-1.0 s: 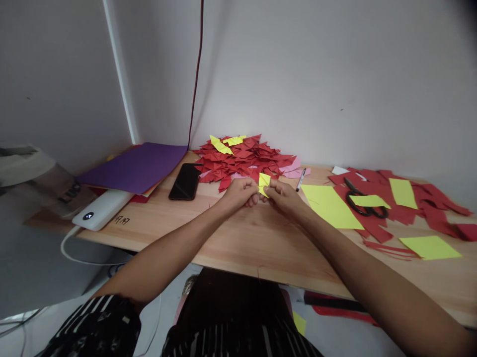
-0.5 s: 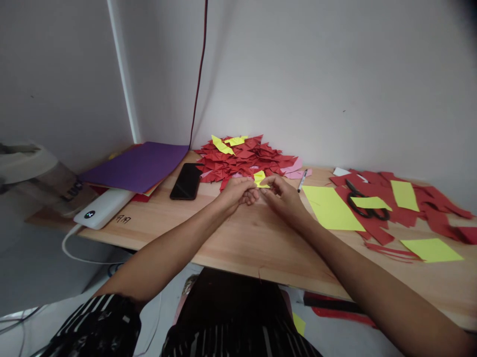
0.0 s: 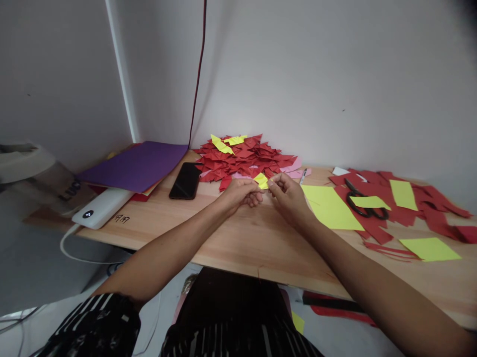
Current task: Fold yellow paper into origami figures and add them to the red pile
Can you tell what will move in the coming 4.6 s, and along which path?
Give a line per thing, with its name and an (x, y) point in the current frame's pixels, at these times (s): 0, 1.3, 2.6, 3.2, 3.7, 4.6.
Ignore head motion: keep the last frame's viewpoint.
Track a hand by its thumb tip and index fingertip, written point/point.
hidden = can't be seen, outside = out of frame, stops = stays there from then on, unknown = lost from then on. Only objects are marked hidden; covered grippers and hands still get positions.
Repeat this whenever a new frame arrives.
right hand: (269, 183)/(271, 187) (270, 185)/(273, 189) (265, 193)/(268, 198) stops

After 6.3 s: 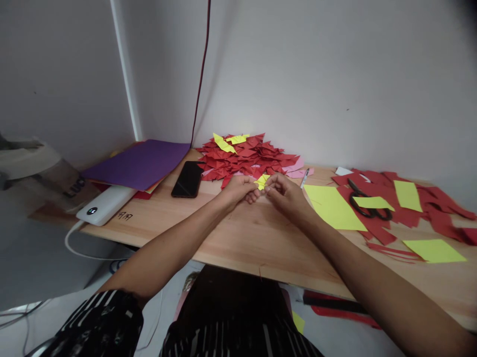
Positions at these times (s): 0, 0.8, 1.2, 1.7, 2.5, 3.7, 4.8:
right hand: (267, 189)/(267, 188) (266, 192)/(264, 189) (265, 192)/(264, 190) (264, 195)/(263, 194) (261, 189)/(265, 195) stops

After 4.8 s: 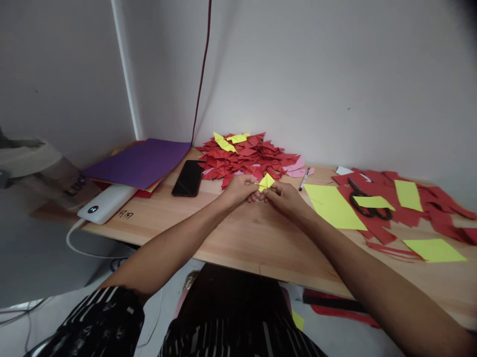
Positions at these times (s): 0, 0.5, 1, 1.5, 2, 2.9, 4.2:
small folded yellow origami figure: (266, 182) (266, 182) (266, 181) (263, 181) (267, 180) (269, 175) (257, 177)
left hand: (257, 189)/(259, 189) (259, 187)/(260, 187) (259, 187)/(258, 187) (257, 186)/(257, 186) (259, 184)/(256, 179) (260, 183)/(259, 185) unknown
right hand: (263, 191)/(266, 197) (261, 192)/(266, 197) (261, 193)/(264, 197) (263, 188)/(265, 193) (268, 184)/(271, 189) (270, 181)/(274, 185) (266, 184)/(272, 173)

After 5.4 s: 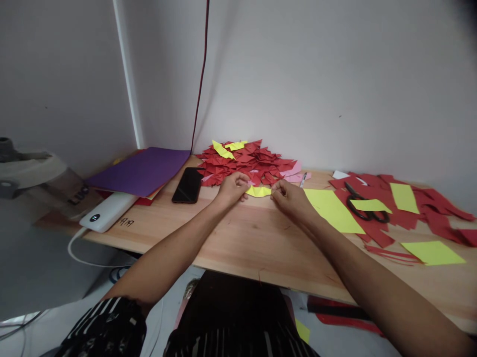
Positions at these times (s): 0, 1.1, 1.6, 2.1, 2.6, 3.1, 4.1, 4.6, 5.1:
small folded yellow origami figure: (259, 191) (257, 203) (257, 203) (259, 203) (257, 199) (251, 205) stops
white pen with black ends: (303, 180) (302, 184) (299, 185) (293, 183) (284, 181) (276, 202) (275, 207) stops
large yellow paper sheet: (333, 211) (326, 211) (317, 214) (315, 212) stops
left hand: (250, 186)/(249, 182) (245, 192)/(249, 195) (244, 196)/(246, 197) (248, 205)/(251, 202) (250, 207)/(251, 205) (251, 212)/(242, 214) stops
right hand: (275, 193)/(274, 194) (315, 183)/(307, 180) (307, 186)/(304, 187) unknown

